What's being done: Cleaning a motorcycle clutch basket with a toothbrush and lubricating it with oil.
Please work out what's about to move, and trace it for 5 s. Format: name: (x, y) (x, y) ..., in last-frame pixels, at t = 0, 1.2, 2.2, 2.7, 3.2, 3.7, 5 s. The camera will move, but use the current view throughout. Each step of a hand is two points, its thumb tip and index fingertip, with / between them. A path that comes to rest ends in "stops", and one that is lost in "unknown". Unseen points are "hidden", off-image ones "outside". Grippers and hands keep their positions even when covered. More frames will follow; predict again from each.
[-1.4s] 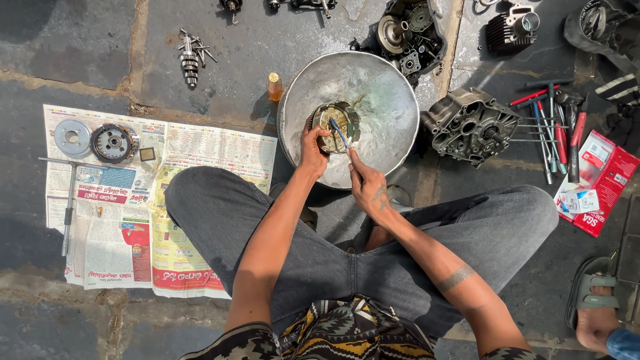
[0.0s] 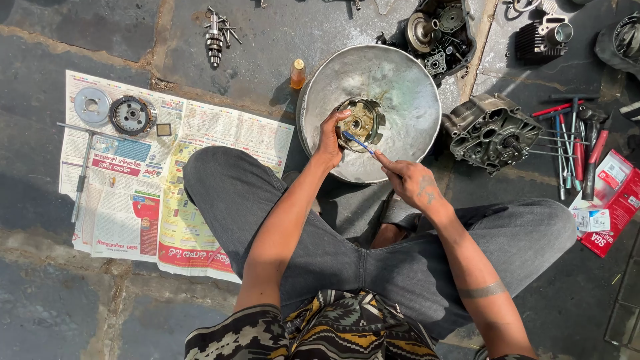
metal clutch basket with gear ring: (358, 124) (360, 123) (357, 119) (359, 122) (362, 131) (366, 140) (368, 156)
blue and white toothbrush: (368, 150) (377, 141) (374, 136) (372, 137) (369, 148) (379, 152) (381, 153)
left hand: (344, 112)/(350, 112) (353, 115)/(356, 115) (348, 116)/(352, 116) (347, 115)/(355, 116) (350, 120)/(358, 123) (357, 122)/(364, 129) (367, 131)/(378, 135)
right hand: (385, 170)/(374, 152) (389, 162)/(384, 144) (375, 162)/(378, 142) (377, 165)/(379, 144) (386, 164)/(375, 149) (412, 160)/(391, 149) (411, 153)/(388, 149)

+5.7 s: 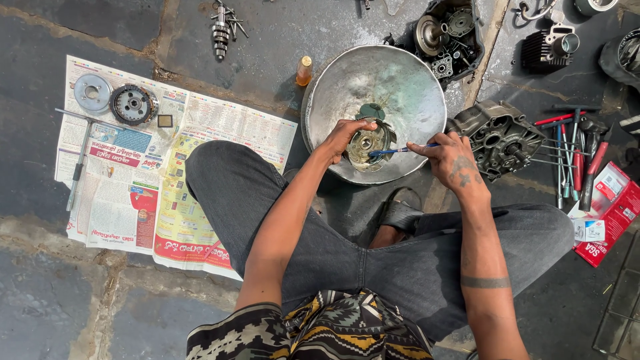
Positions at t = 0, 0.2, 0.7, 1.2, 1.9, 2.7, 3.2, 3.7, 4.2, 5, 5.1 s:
metal clutch basket with gear ring: (370, 144) (368, 135) (361, 117) (359, 116) (355, 119) (357, 128) (375, 140) (372, 136) (367, 131) (357, 130) (357, 130)
blue and white toothbrush: (400, 150) (406, 136) (390, 133) (387, 130) (366, 154) (421, 112) (407, 126) (401, 128) (404, 131) (381, 146) (378, 147)
left hand: (367, 124)/(376, 129) (364, 116)/(371, 122) (353, 114)/(356, 108) (356, 116)/(358, 109) (352, 115)/(352, 101) (362, 132)/(356, 112) (389, 169)/(387, 129) (376, 173)/(357, 113) (370, 157)/(356, 108) (342, 126)/(377, 106) (346, 126)/(379, 107)
right hand: (431, 153)/(409, 145) (432, 147)/(415, 135) (400, 160)/(395, 138) (391, 157)/(390, 137) (369, 175)/(364, 156) (427, 133)/(427, 115) (412, 143)/(410, 130) (411, 147)/(404, 132) (409, 144)/(406, 136) (377, 153)/(375, 148) (373, 155)/(371, 150)

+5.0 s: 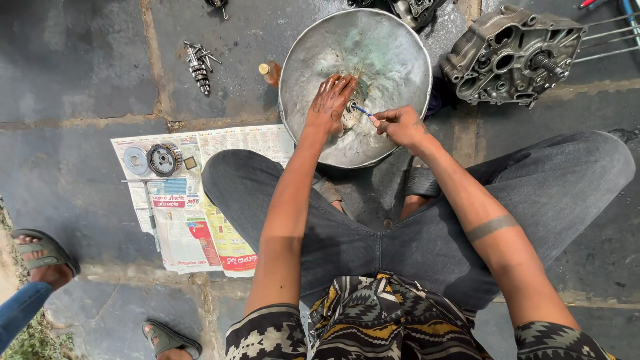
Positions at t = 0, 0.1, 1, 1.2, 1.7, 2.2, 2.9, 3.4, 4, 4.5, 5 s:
metal clutch basket with gear ring: (345, 108) (345, 108) (343, 99) (343, 100) (343, 89) (342, 89) (347, 96) (345, 87) (336, 89) (336, 89) (350, 88)
blue and white toothbrush: (369, 116) (369, 118) (366, 112) (369, 114) (375, 95) stops
plastic bottle of amber liquid: (271, 73) (271, 73) (271, 73) (271, 73) (271, 73) (271, 73) (271, 73) (259, 49) (355, 52) (413, 72) (465, 51)
left hand: (329, 110)/(355, 76) (333, 109)/(358, 76) (331, 106)/(353, 72) (336, 106)/(359, 73) (333, 101)/(356, 59) (340, 109)/(347, 61) (372, 100)/(333, 72) (370, 98)/(326, 65) (370, 59)/(348, 37) (405, 79)/(407, 51) (362, 113)/(348, 49)
right hand: (374, 123)/(372, 118) (374, 126)/(371, 121) (377, 119)/(376, 116) (373, 119)/(375, 120) (401, 106)/(394, 93) (422, 92)/(425, 71) (274, 60)/(264, 54) (265, 41)/(253, 40) (353, 48)/(348, 22) (447, 36)/(397, 60) (484, 30)/(466, 36)

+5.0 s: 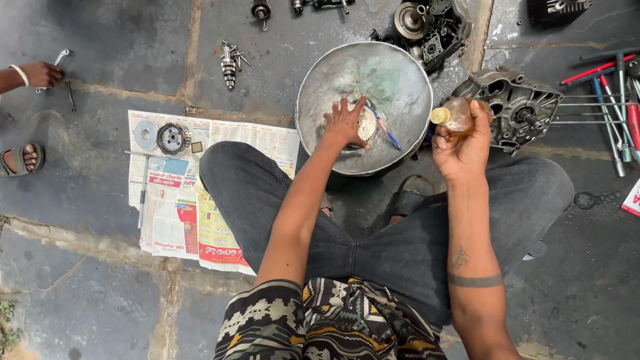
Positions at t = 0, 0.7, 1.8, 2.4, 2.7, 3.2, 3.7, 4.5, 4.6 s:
metal clutch basket with gear ring: (361, 124) (358, 112) (367, 118) (367, 120) (369, 117) (369, 118) (361, 113) (366, 120) (368, 121)
plastic bottle of amber liquid: (460, 115) (463, 117) (429, 128) (420, 134) (415, 135) (430, 130) (420, 132) (426, 124) (427, 124)
left hand: (367, 148)/(367, 92) (372, 127)/(348, 89) (389, 132)/(352, 98) (390, 146)/(358, 96) (389, 152)/(364, 93) (382, 145)/(358, 93) (384, 136)/(352, 92) (373, 152)/(363, 95) (373, 153)/(365, 97)
right hand: (477, 102)/(463, 103) (477, 105)/(462, 107) (417, 128)/(440, 116) (400, 131)/(417, 123) (396, 135)/(412, 129) (409, 128)/(425, 124) (400, 129)/(415, 123) (407, 122)/(421, 109) (409, 121)/(423, 111)

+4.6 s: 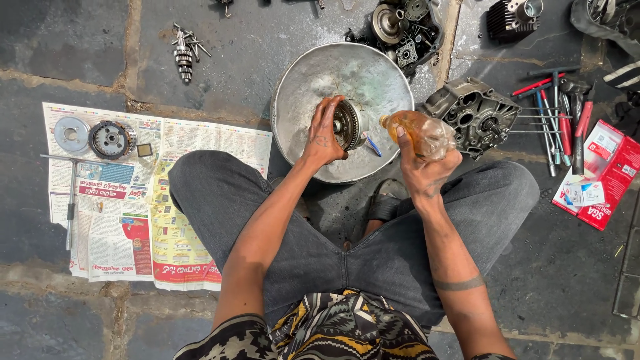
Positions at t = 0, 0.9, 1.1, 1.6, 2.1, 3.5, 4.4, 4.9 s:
metal clutch basket with gear ring: (346, 124) (345, 133) (349, 136) (349, 141) (348, 142) (358, 124) (353, 113) (352, 109)
plastic bottle of amber liquid: (419, 134) (424, 132) (427, 132) (425, 128) (426, 126) (412, 132) (416, 135) (407, 142)
left hand: (349, 156)/(342, 97) (326, 142)/(360, 115) (330, 136)/(364, 126) (333, 140)/(368, 141) (329, 141)/(367, 140) (372, 151)/(346, 97) (374, 141)/(338, 90) (376, 129)/(332, 80)
right hand: (401, 130)/(414, 120) (406, 129)/(419, 120) (410, 128)/(424, 118) (406, 128)/(420, 116) (410, 128)/(421, 119) (396, 132)/(412, 126) (399, 133)/(414, 126) (391, 139)/(407, 134)

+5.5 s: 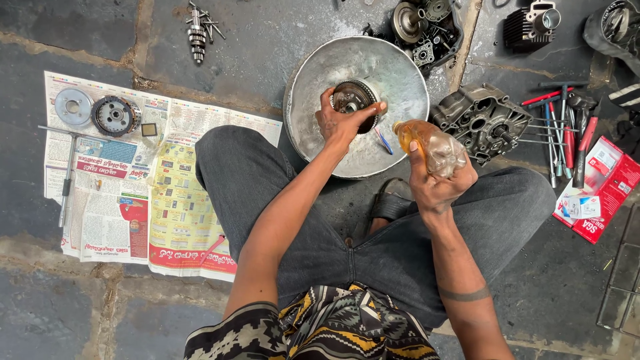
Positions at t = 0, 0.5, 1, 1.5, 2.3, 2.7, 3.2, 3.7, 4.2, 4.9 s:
metal clutch basket with gear ring: (353, 106) (345, 103) (349, 106) (356, 113) (358, 127) (356, 113) (340, 102) (352, 112) (355, 123) (353, 127)
plastic bottle of amber liquid: (431, 147) (412, 150) (431, 146) (436, 145) (438, 140) (439, 143) (430, 147) (445, 134) (443, 138) (430, 147)
left hand: (385, 111)/(333, 83) (351, 81)/(320, 112) (355, 89)/(332, 104) (368, 109)/(334, 99) (368, 155)/(357, 96) (365, 123)/(345, 91) (325, 78)/(345, 96) (319, 86)/(370, 107) (331, 90)/(370, 115) (335, 99)/(357, 109)
right hand: (414, 143)/(429, 137) (398, 147)/(414, 146) (412, 142)/(431, 140) (419, 142)/(430, 140) (423, 136)/(437, 133) (424, 140)/(434, 134) (413, 145)/(421, 141) (432, 134)/(444, 126) (430, 138)/(437, 132) (416, 151)/(423, 145)

